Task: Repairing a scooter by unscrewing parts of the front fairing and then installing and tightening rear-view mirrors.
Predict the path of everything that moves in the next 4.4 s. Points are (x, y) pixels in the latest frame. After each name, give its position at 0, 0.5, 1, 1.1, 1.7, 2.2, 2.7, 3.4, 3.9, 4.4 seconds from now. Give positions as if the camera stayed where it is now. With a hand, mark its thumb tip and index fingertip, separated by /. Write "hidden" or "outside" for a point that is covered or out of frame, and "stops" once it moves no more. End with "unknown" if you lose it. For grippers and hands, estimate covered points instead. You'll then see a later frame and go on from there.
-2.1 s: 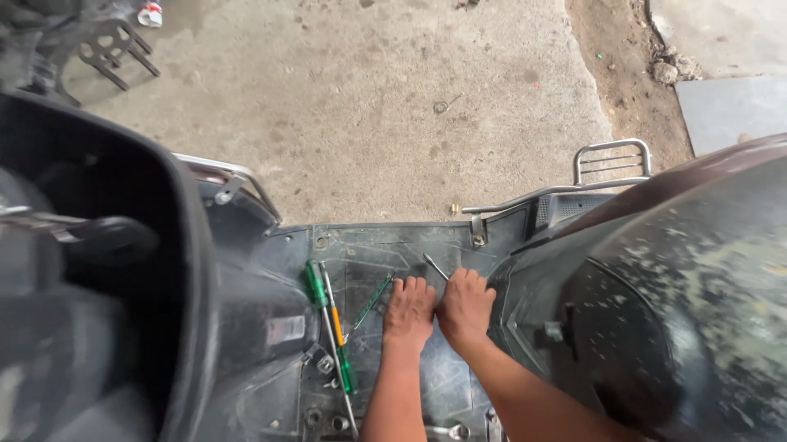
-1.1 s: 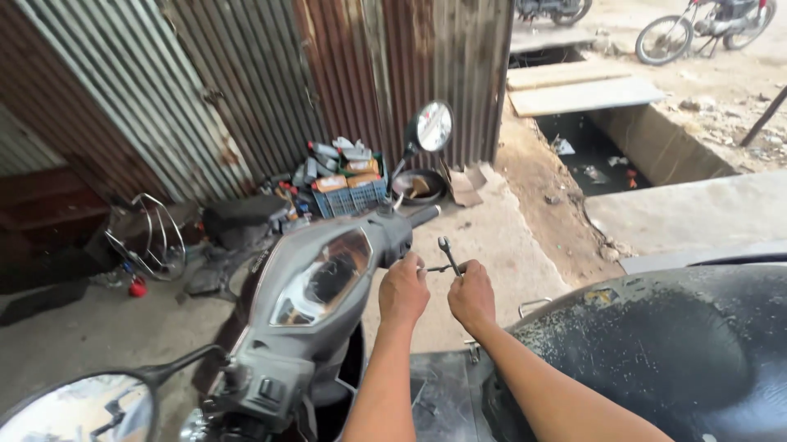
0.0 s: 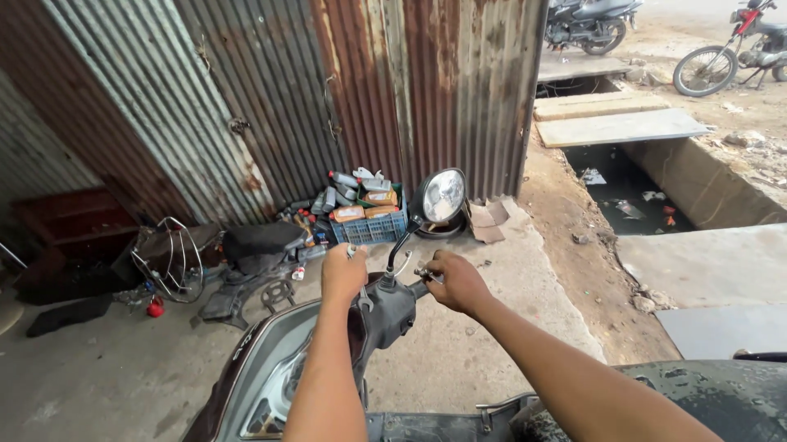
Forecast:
steel open-end wrench: (429, 273) (450, 271) (423, 281) (416, 277) (412, 289) (433, 305) (431, 305) (425, 311) (452, 314) (456, 325)
steel open-end wrench: (350, 253) (363, 281) (367, 289) (366, 290) (370, 290) (392, 307) (398, 279) (401, 281) (395, 311) (424, 320)
left hand: (362, 244)/(360, 259) (372, 256)/(370, 265) (375, 256)/(372, 267) (375, 257)/(372, 269) (374, 266)/(374, 273) (388, 283)/(388, 288) (407, 279)/(397, 281) (410, 285)/(396, 277) (401, 271)/(406, 283) (409, 264)/(410, 281)
right hand: (427, 278)/(428, 272) (462, 268)/(461, 269) (419, 284)/(416, 280) (412, 281)/(408, 271) (409, 292)/(417, 289) (427, 317)/(431, 315) (427, 307)/(440, 315) (425, 312)/(434, 318) (432, 321)/(459, 336) (411, 332)/(416, 335)

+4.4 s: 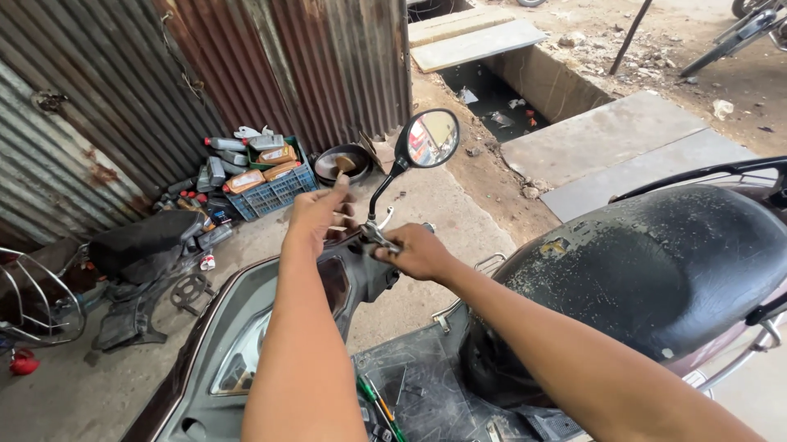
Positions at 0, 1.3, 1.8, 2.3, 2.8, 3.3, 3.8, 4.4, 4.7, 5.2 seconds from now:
steel open-end wrench: (412, 233) (435, 210) (432, 206) (428, 204) (422, 202) (367, 220) (343, 286) (249, 346) (240, 337) (245, 345)
steel open-end wrench: (381, 239) hidden hidden hidden hidden (346, 270) (198, 393) (183, 389) (177, 387) (204, 391)
left hand: (353, 188)/(357, 206) (426, 144)/(414, 143) (421, 143)/(412, 138) (437, 168)/(418, 138) (396, 206)/(377, 188) (324, 234)/(365, 267) (193, 358)/(200, 373) (134, 395)/(151, 383) (178, 388)/(166, 366) (234, 383)/(200, 385)
right hand: (373, 253)/(377, 256) (397, 232)/(396, 226) (390, 232)/(394, 225) (398, 238)/(409, 240) (408, 205)/(427, 220) (336, 228)/(351, 253) (319, 296)/(332, 310) (256, 356)/(233, 339) (254, 346)/(223, 333) (233, 359)/(258, 337)

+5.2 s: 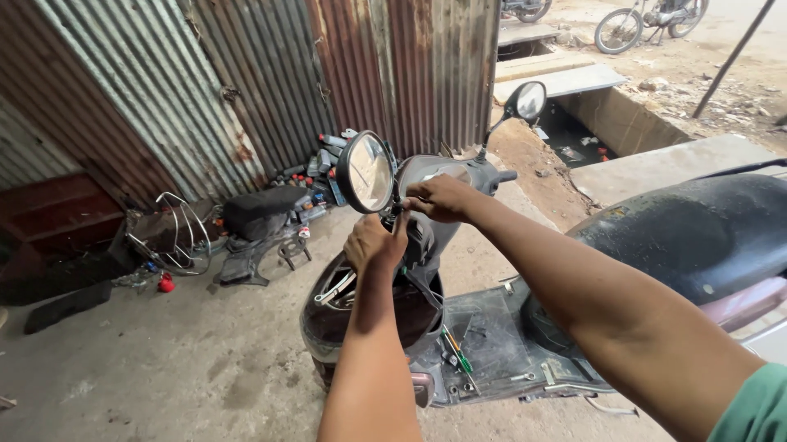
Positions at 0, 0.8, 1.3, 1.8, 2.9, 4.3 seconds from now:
steel open-end wrench: (409, 203) (405, 205) (407, 207) (411, 201) (485, 278) (514, 321)
round rear-view mirror: (368, 172) (368, 172) (368, 172) (368, 172) (349, 177) hidden
left hand: (413, 208)/(380, 222) (409, 201)/(373, 211) (409, 205)/(376, 212) (406, 209)/(381, 215) (372, 174)/(326, 155) (490, 302)/(497, 316)
right hand: (404, 206)/(415, 203) (409, 200)/(415, 203) (412, 205)/(420, 209) (418, 199)/(428, 208) (486, 239)/(467, 263) (510, 311)/(510, 319)

